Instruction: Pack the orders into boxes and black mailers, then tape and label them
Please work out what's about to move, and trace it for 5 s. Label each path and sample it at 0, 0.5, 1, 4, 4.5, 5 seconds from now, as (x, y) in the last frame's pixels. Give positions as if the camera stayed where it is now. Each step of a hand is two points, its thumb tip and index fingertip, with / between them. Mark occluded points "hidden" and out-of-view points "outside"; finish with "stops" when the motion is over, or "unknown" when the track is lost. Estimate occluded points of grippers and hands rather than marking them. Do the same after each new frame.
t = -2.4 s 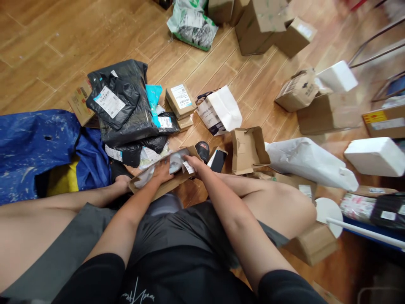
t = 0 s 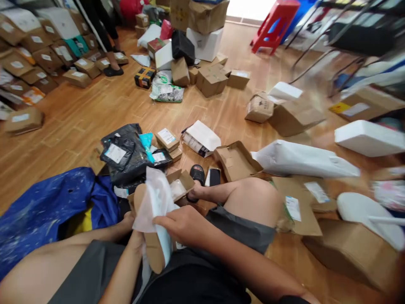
pair of pale blue shoes in tissue wrap: (155, 220) (154, 220) (154, 220) hidden hidden (154, 198)
white shipping label: hidden (213, 284) (188, 233) (254, 168) (230, 172) (216, 175)
right hand: (165, 225)/(153, 222) (173, 251)/(163, 255) (160, 214)/(159, 188) (231, 150)/(226, 155) (213, 161)/(227, 151) unknown

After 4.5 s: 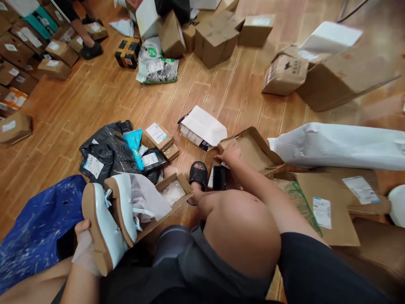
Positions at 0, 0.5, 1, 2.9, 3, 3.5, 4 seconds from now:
pair of pale blue shoes in tissue wrap: hidden (140, 221) (164, 201) (166, 200) (166, 201) (167, 202) (171, 202)
narrow open cardboard box: (170, 199) (170, 199) (158, 208) (158, 211) (160, 213) stops
white shipping label: (233, 194) (216, 186) (207, 182) hidden (207, 156) (206, 169) (205, 184)

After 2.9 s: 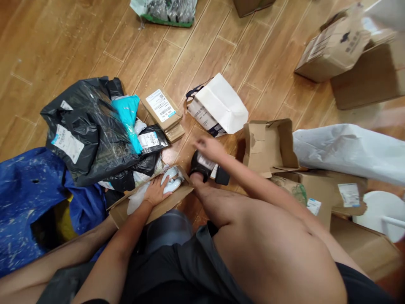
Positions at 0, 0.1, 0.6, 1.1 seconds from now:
white paper bag with dark print: (217, 106) (218, 106) (224, 100) (221, 100)
white shipping label: hidden (218, 145) (215, 161) (211, 177)

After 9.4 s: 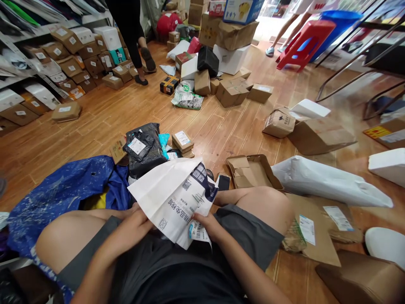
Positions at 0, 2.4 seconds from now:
white paper bag with dark print: (175, 201) (178, 193)
white shipping label: (199, 232) (180, 217)
left hand: (159, 222)/(164, 213) (181, 196)/(179, 185)
right hand: (190, 213)/(188, 206) (180, 198)/(181, 201)

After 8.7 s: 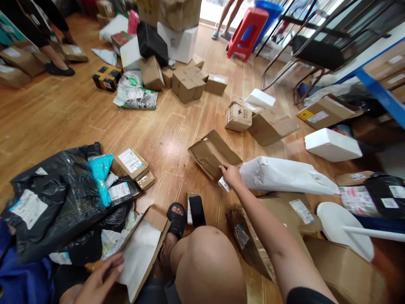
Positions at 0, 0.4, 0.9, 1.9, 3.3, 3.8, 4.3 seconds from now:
narrow open cardboard box: (140, 252) (144, 238) (144, 238) hidden hidden hidden hidden
brown cardboard shoebox lid: (215, 155) (149, 152) hidden hidden outside outside outside
white shipping label: (225, 183) (188, 210) (182, 236) outside outside (163, 296) outside
left hand: (121, 265)/(121, 254) (138, 201)/(123, 171) unknown
right hand: (220, 167)/(220, 170) (181, 187)/(172, 184) (143, 227)/(146, 169) (87, 275)/(48, 251) outside outside/(123, 294) outside

